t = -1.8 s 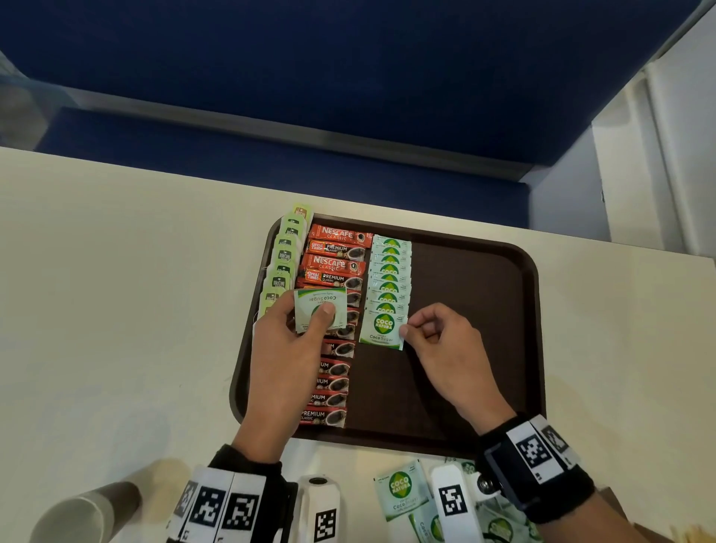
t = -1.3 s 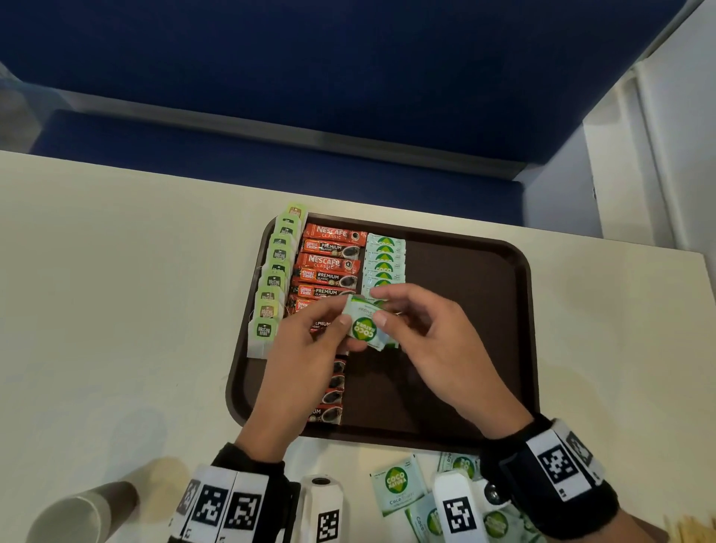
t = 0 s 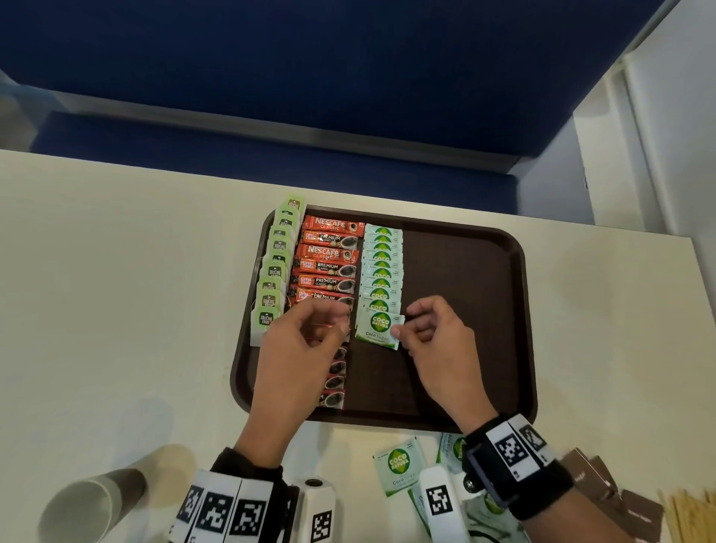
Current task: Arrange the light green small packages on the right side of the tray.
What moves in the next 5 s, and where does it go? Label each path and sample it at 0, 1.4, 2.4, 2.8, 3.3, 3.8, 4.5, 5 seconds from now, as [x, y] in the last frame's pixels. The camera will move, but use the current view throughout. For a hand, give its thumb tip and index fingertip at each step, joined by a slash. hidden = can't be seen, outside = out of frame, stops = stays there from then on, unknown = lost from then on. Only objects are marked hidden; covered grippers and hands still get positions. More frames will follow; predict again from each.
bunch of light green sachets: hidden outside outside outside outside outside [466, 539] [475, 503]
left hand: [344, 322]/[347, 310] [429, 492]/[425, 435] [451, 515]/[437, 446] [447, 528]/[438, 465] [453, 539]/[420, 457] [454, 536]/[438, 483] [467, 535]/[449, 476] [480, 493]/[468, 462]
right hand: [393, 327]/[409, 314] [514, 427]/[516, 416] outside/[482, 497] outside/[474, 481] outside/[520, 534] outside/[492, 530] outside/[462, 506] [461, 504]/[461, 461]

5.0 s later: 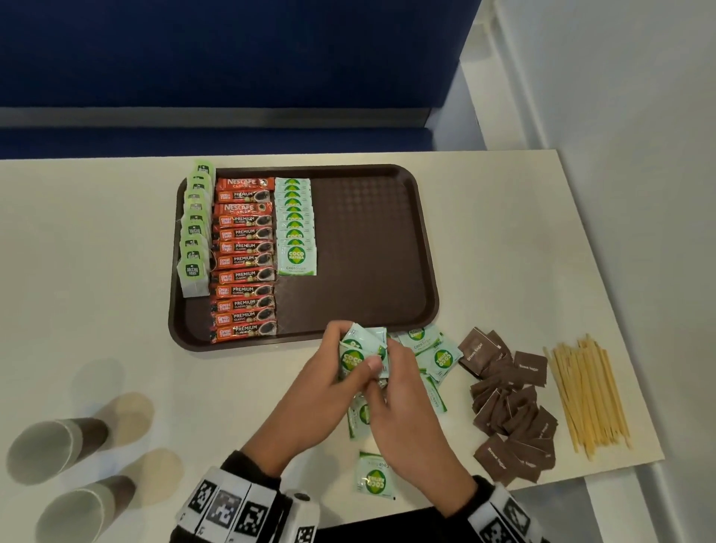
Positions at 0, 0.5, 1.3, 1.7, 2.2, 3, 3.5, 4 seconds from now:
bunch of light green sachets: [364, 355] [328, 342] [282, 291] [250, 276] [217, 278] [213, 292] [220, 289] [233, 266]
left hand: [375, 354]/[368, 337] [343, 319]/[337, 315] [304, 283]/[288, 267] [274, 268]/[255, 257] [237, 272]/[216, 265] [232, 283]/[211, 276] [238, 281]/[218, 273] [250, 257]/[237, 249]
right hand: [372, 374]/[367, 343] [336, 357]/[339, 318] [323, 285]/[318, 282] [318, 258]/[313, 250] [328, 269]/[317, 262] [312, 254]/[306, 235] [313, 253]/[311, 237] [271, 275]/[277, 267]

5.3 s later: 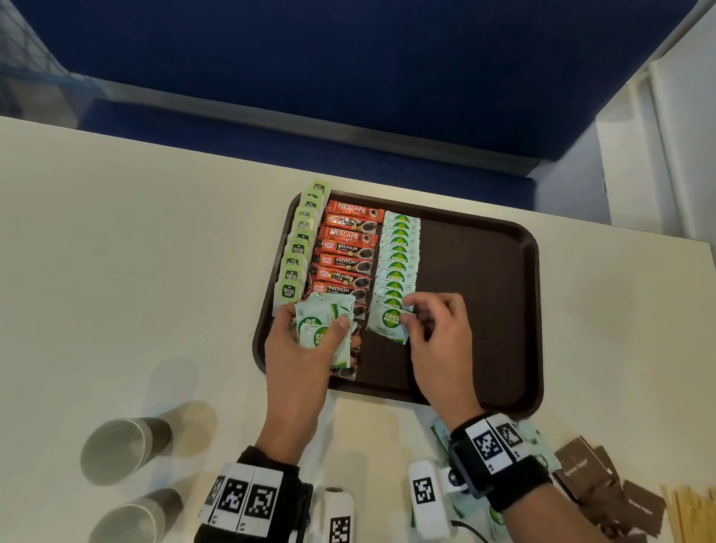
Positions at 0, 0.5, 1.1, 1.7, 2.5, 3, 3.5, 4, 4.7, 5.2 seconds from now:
bunch of light green sachets: [324, 328] [326, 328] [343, 322] [341, 319] [320, 318] [332, 321] [359, 320] [351, 326] [332, 322] [331, 324]
light green sachet: hidden hidden hidden [367, 353] [391, 328] [389, 328] hidden hidden [389, 322] hidden
light green sachet: hidden hidden hidden hidden hidden hidden [376, 313] [385, 311] [384, 345] [385, 335]
left hand: [343, 318]/[321, 303] [343, 319]/[323, 303] [357, 311]/[344, 298] [354, 310]/[340, 296] [332, 305]/[314, 290] [344, 306]/[331, 295] [368, 313]/[363, 302] [372, 322]/[356, 305] [342, 319]/[318, 305] [342, 324]/[318, 309]
right hand: [407, 315]/[403, 303] [403, 313]/[410, 292] [364, 338]/[383, 323] [378, 359]/[383, 365] [406, 333]/[410, 340] [405, 323]/[416, 328] [391, 313]/[393, 303] [405, 314]/[401, 304] [390, 343]/[390, 332] [392, 334]/[395, 323]

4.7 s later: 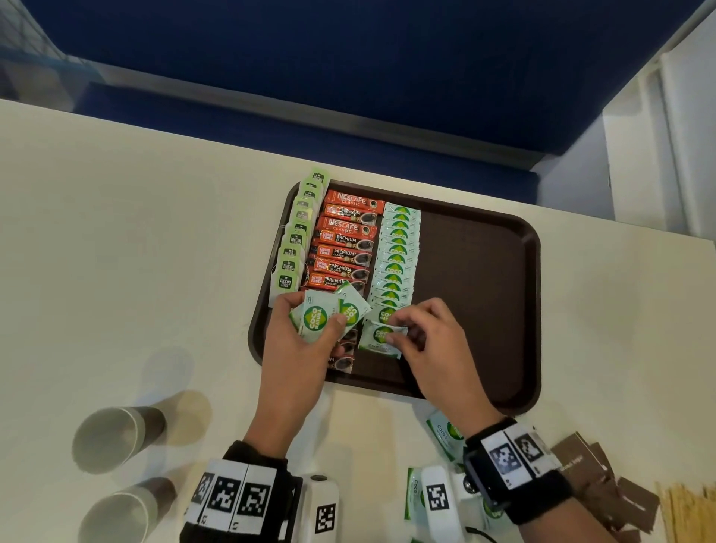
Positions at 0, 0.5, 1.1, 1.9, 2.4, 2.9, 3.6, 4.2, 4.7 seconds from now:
bunch of light green sachets: [329, 313] [328, 316] [337, 320] [316, 324] [314, 322] [331, 325] hidden hidden hidden
light green sachet: [351, 308] [350, 311] [379, 312] [377, 345] [380, 340] [383, 338] hidden hidden hidden
light green sachet: hidden hidden hidden hidden hidden hidden [389, 337] [378, 349] [380, 347]
left hand: [339, 311]/[314, 296] [338, 316]/[315, 301] [360, 318]/[341, 303] [344, 318]/[320, 305] [343, 317]/[320, 303] [348, 316]/[341, 303] [342, 315]/[346, 309] [322, 307]/[332, 300] [322, 309]/[342, 300]
right hand: [387, 336]/[388, 325] [389, 328]/[393, 316] [389, 304]/[394, 286] [378, 343]/[378, 320] [382, 352]/[381, 330] [385, 327]/[384, 314] [405, 335]/[397, 325] [390, 344]/[386, 330] [401, 334]/[399, 322]

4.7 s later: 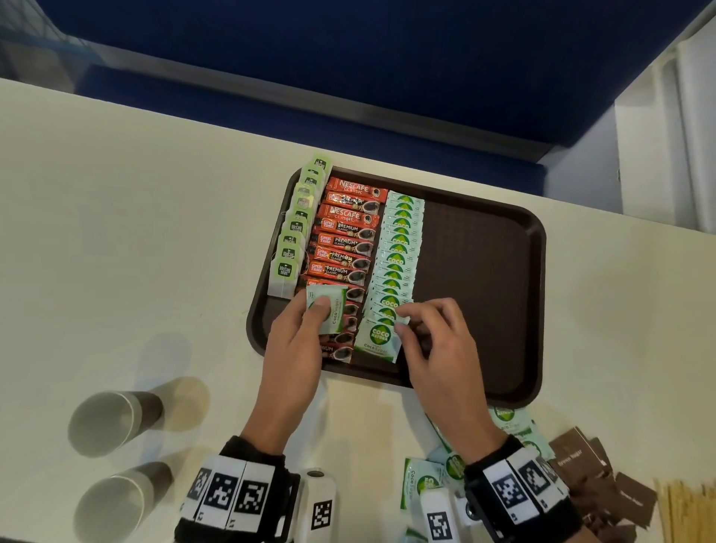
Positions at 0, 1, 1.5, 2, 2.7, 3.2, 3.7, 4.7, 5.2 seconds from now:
light green sachet: [326, 308] [387, 343] [383, 347] stops
bunch of light green sachets: [452, 461] [452, 461] [452, 461] [452, 461] [452, 461] [452, 461] [475, 452] [458, 463] [446, 456]
left hand: [321, 297]/[342, 289] [380, 335]/[378, 312] [361, 339]/[356, 323] [357, 337]/[356, 320] [365, 338]/[368, 325] outside/[458, 429] [449, 462]/[459, 417] [435, 528]/[447, 416] [433, 499]/[441, 419]
right hand: [401, 324]/[399, 313] [405, 333]/[407, 327] [394, 352]/[408, 338] [390, 349]/[408, 334] [466, 352]/[472, 345] outside/[507, 474] [443, 539]/[485, 477] [460, 464]/[520, 416] [436, 476]/[473, 445]

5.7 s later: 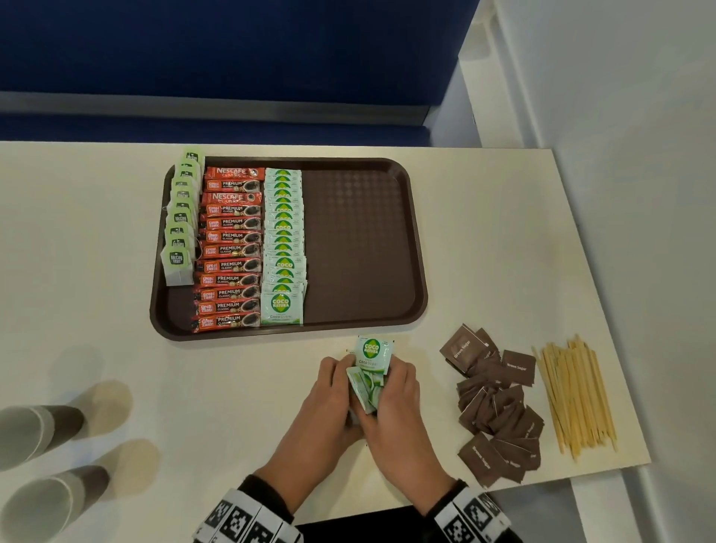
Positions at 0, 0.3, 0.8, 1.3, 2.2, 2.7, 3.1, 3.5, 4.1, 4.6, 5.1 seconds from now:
bunch of light green sachets: [370, 374] [369, 368] [369, 382] [389, 396] [434, 368] [419, 349] [368, 295] [348, 291] [296, 272] [262, 285] [250, 260]
light green sachet: hidden hidden hidden [355, 360] [386, 411] [359, 378] [315, 311] [300, 296] hidden hidden hidden
light green sachet: hidden hidden hidden hidden hidden hidden hidden hidden hidden [326, 295] [304, 229]
left hand: [373, 423]/[359, 353] [358, 412]/[371, 365] [365, 363]/[354, 344] [357, 382]/[351, 338] [381, 427]/[387, 380] [368, 388]/[364, 349] [327, 325]/[339, 292] [310, 313]/[319, 277] [302, 252]/[301, 241] [264, 251]/[265, 237] [260, 226]/[262, 211]
right hand: [350, 396]/[374, 358] [350, 393]/[368, 368] [367, 396]/[375, 368] [385, 387]/[388, 375] [435, 350]/[439, 340] [425, 332]/[425, 323] [374, 282]/[388, 274] [349, 283]/[363, 269] [299, 282]/[300, 267] [319, 297]/[312, 262] [302, 235]/[309, 219]

